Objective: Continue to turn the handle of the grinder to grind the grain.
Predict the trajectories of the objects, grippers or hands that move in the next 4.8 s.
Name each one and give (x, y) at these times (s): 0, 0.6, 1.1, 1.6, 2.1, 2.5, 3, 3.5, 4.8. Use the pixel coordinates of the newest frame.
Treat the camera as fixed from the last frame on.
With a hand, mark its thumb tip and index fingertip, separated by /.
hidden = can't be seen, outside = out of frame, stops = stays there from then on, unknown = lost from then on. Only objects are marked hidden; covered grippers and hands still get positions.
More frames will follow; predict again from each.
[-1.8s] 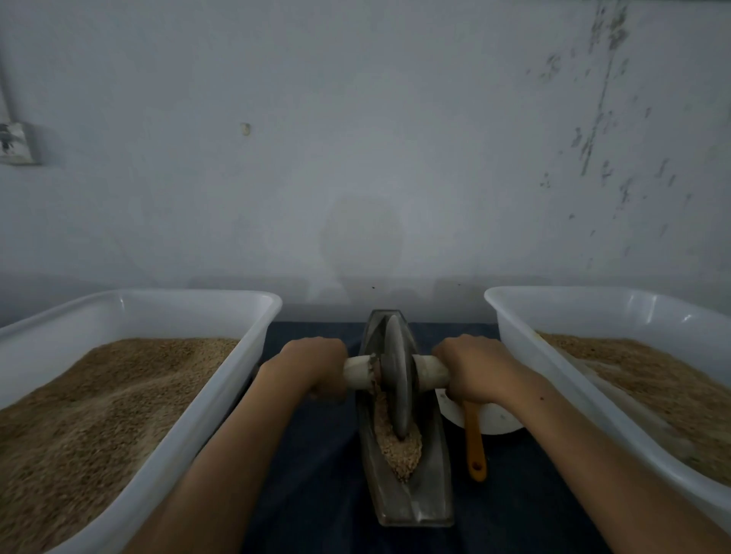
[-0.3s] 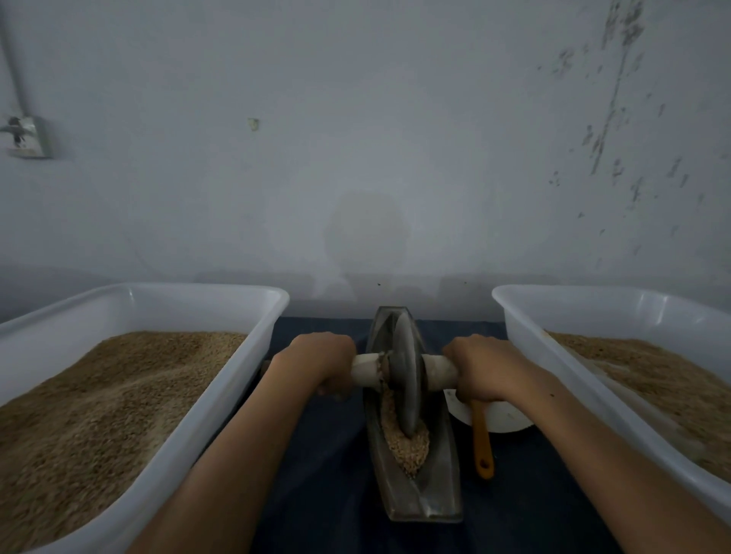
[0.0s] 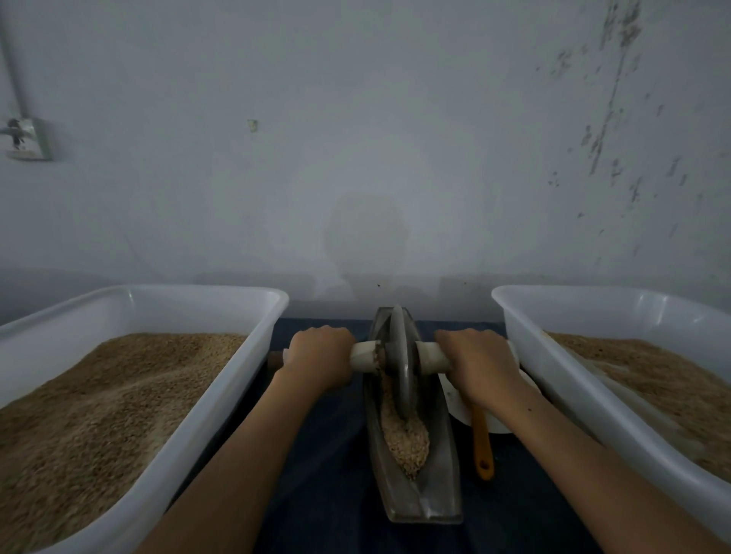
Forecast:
left hand: (347, 367)/(347, 347) (342, 393)/(337, 376) (343, 388)/(339, 363) (348, 369)/(345, 351) (339, 398)/(336, 390) (348, 357)/(346, 340) (344, 388)/(341, 365) (343, 367)/(345, 348) (346, 359)/(347, 344)
right hand: (447, 360)/(438, 348) (456, 383)/(449, 373) (451, 371)/(440, 356) (449, 364)/(440, 355) (455, 380)/(448, 366) (447, 358)/(441, 353) (453, 385)/(447, 373) (450, 370)/(439, 356) (448, 359)/(438, 350)

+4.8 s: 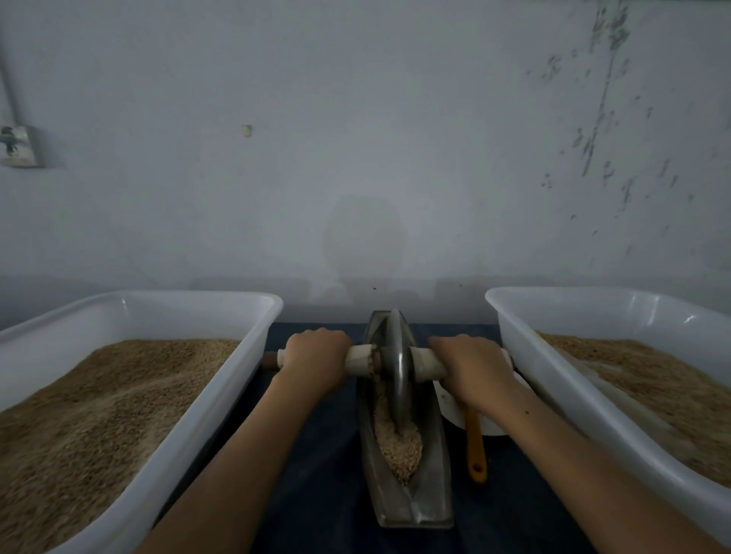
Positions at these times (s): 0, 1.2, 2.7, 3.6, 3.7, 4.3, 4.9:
left hand: (340, 364)/(341, 348) (336, 380)/(335, 359) (341, 364)/(340, 347) (336, 372)/(335, 352) (331, 392)/(330, 369) (340, 365)/(335, 346) (335, 384)/(334, 361)
right hand: (441, 362)/(432, 353) (439, 364)/(428, 352) (440, 357)/(431, 346) (441, 362)/(431, 352) (444, 378)/(435, 365) (439, 360)/(431, 347) (447, 379)/(439, 368)

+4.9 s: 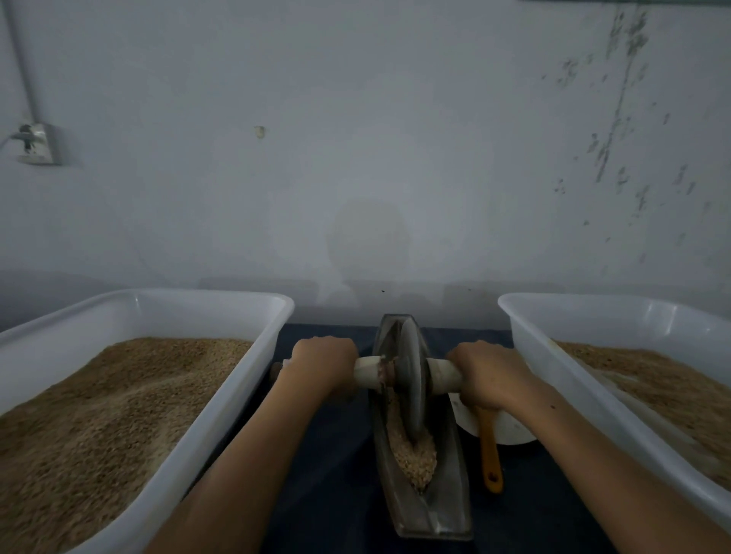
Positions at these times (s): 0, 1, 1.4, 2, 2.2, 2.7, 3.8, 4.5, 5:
left hand: (346, 387)/(345, 364) (351, 361)/(353, 347) (349, 405)/(348, 382) (353, 369)/(354, 352) (352, 404)/(348, 385) (353, 364)/(355, 353) (357, 381)/(359, 360) (364, 373)/(363, 354) (357, 397)/(355, 375)
right hand: (460, 385)/(452, 374) (454, 370)/(445, 357) (462, 396)/(453, 385) (453, 364)/(440, 350) (464, 393)/(451, 380) (450, 360)/(440, 354) (455, 376)/(442, 364) (454, 369)/(441, 360) (461, 386)/(447, 375)

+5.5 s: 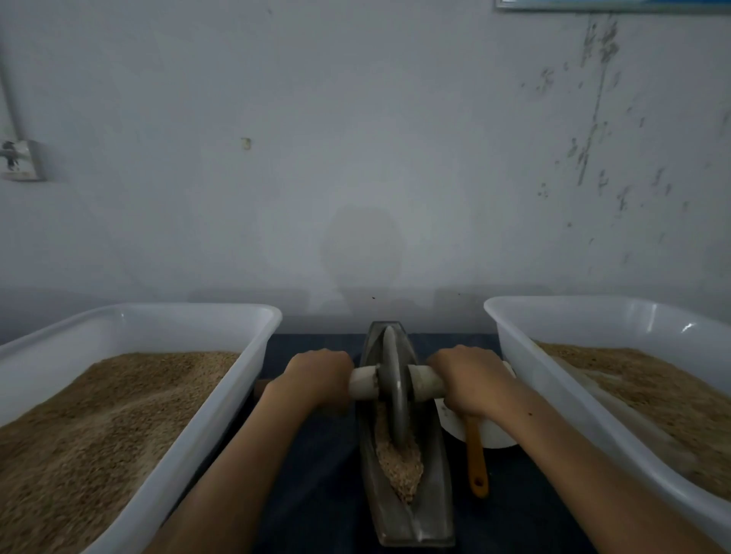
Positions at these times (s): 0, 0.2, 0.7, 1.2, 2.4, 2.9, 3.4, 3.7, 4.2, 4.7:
left hand: (343, 406)/(343, 381) (339, 423)/(339, 410) (343, 382)/(342, 363) (344, 398)/(339, 375) (341, 404)/(341, 378) (343, 381)/(343, 364) (338, 417)/(338, 395) (342, 379)/(341, 362) (339, 420)/(339, 400) (341, 376)/(340, 361)
right hand: (443, 385)/(428, 371) (450, 404)/(440, 392) (441, 374)/(428, 361) (444, 383)/(429, 374) (443, 379)/(431, 370) (440, 375)/(429, 364) (451, 399)/(443, 393) (442, 378)/(431, 366) (447, 398)/(440, 391) (440, 369)/(430, 361)

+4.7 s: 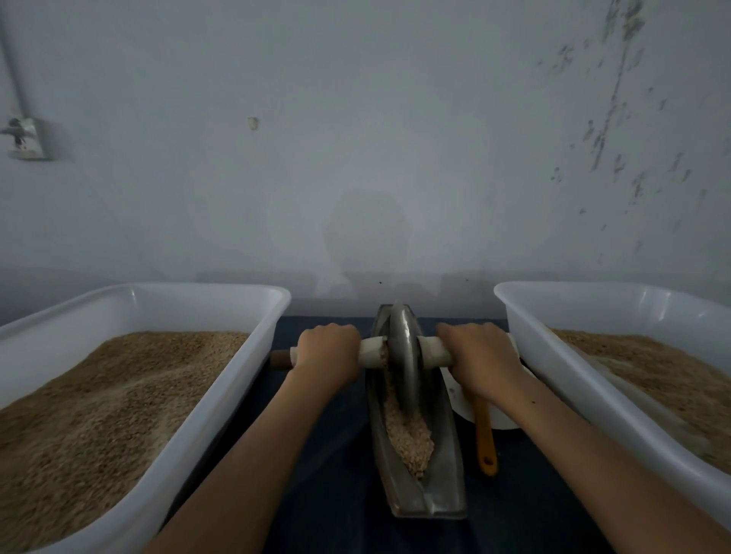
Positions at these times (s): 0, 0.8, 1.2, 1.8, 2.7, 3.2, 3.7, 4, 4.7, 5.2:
metal grinding wheel with handles: (404, 353) (405, 352) (407, 368) (406, 362) (407, 365) (403, 352) (407, 364) (404, 354) (402, 353) (406, 367)
left hand: (350, 357)/(349, 342) (351, 351)/(351, 338) (351, 390)/(349, 365) (351, 378)/(350, 352) (351, 381)/(355, 356) (352, 349)/(356, 342) (351, 374)/(354, 353) (353, 350)/(358, 342) (355, 353)/(355, 344) (353, 389)/(351, 365)
right hand: (449, 351)/(440, 343) (452, 350)/(443, 341) (461, 382)/(456, 373) (458, 370)/(448, 357) (462, 377)/(451, 364) (453, 352)/(442, 339) (460, 371)/(449, 360) (453, 353)/(441, 343) (449, 346)/(441, 345) (455, 372)/(448, 365)

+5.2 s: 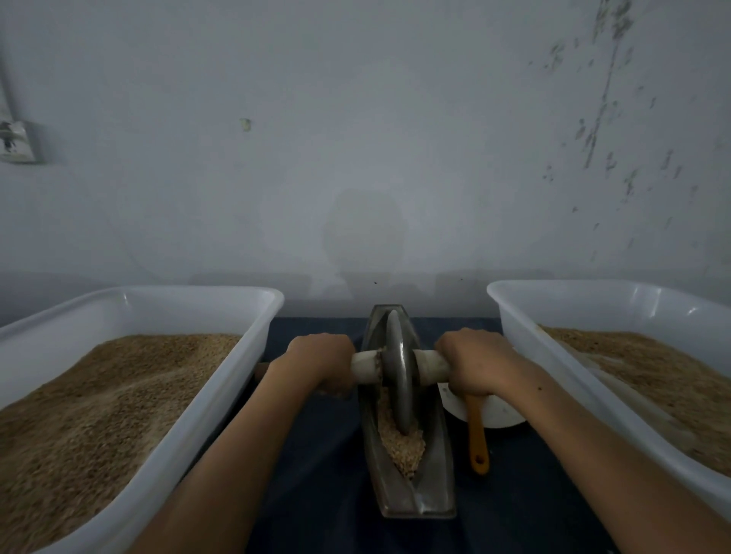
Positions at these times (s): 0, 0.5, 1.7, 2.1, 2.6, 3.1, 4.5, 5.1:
left hand: (346, 390)/(344, 366) (344, 371)/(346, 349) (347, 386)/(344, 363) (351, 356)/(349, 341) (349, 364)/(347, 347) (344, 392)/(344, 364) (347, 356)/(345, 342) (346, 359)/(344, 344)
right hand: (448, 371)/(441, 365) (445, 366)/(435, 352) (448, 375)/(440, 366) (443, 366)/(433, 351) (442, 363)/(431, 351) (450, 378)/(442, 368) (442, 357)/(431, 346) (442, 353)/(431, 342)

